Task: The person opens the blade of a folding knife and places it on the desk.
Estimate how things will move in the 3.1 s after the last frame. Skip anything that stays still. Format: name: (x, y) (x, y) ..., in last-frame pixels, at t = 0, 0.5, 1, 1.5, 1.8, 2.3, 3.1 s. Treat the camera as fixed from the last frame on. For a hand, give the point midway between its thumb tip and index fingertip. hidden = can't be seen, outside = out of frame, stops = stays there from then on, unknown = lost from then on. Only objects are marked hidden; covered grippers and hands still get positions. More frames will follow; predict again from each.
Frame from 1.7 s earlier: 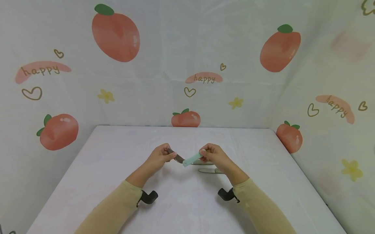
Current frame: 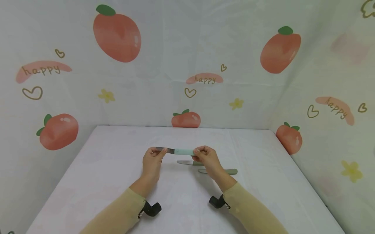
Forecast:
folding knife with mint-green handle: (177, 151) (175, 157) (173, 161) (172, 167) (171, 169) stops
left hand: (161, 150) (159, 154) (155, 159) (153, 166) (152, 167) (150, 173) (150, 174)
right hand: (192, 152) (190, 159) (189, 164) (188, 169) stops

